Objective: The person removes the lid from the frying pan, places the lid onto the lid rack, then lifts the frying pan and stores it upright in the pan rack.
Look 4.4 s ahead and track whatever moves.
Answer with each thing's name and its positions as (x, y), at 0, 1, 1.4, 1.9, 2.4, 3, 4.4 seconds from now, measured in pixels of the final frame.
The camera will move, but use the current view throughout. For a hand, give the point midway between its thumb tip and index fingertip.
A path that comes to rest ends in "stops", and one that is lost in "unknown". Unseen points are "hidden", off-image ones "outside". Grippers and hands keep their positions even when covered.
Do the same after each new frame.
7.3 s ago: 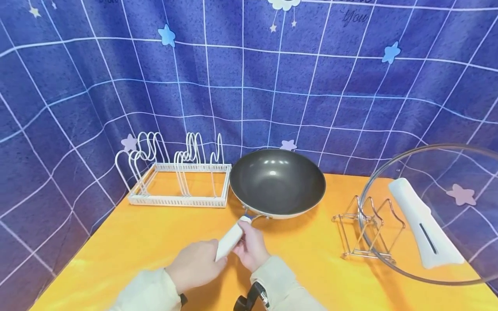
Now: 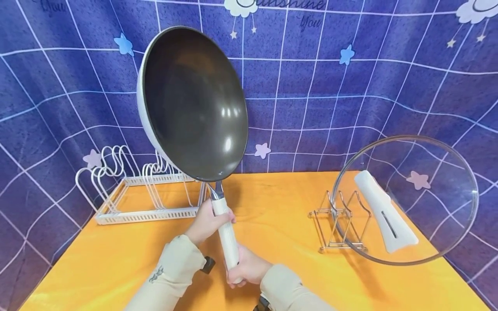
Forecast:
white frying pan with dark interior: (194, 110) (191, 95) (167, 93) (168, 88) (209, 93) (231, 103) (214, 114)
left hand: (227, 213) (226, 194) (222, 196) (217, 197) (230, 207) (235, 213) (210, 219)
right hand: (221, 268) (226, 259) (225, 251) (214, 242) (219, 248) (223, 257) (200, 271)

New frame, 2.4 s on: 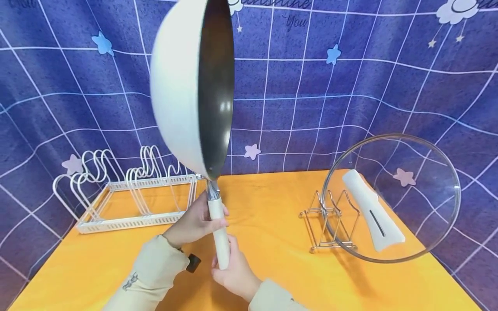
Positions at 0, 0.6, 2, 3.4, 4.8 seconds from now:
white frying pan with dark interior: (194, 93) (218, 104) (200, 115) (182, 126) (171, 131)
left hand: (218, 211) (224, 217) (199, 224) (179, 233) (173, 233)
right hand: (209, 254) (212, 263) (188, 279) (167, 291) (163, 296)

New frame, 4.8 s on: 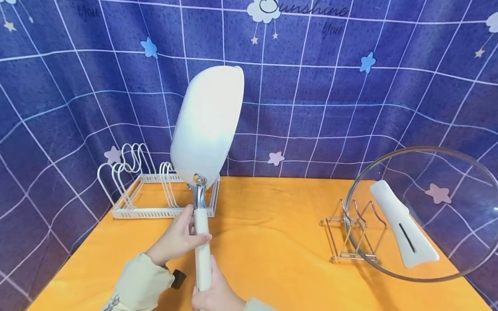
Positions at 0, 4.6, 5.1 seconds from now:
white frying pan with dark interior: (206, 130) (200, 162) (200, 161)
left hand: (203, 226) (200, 241) (200, 241)

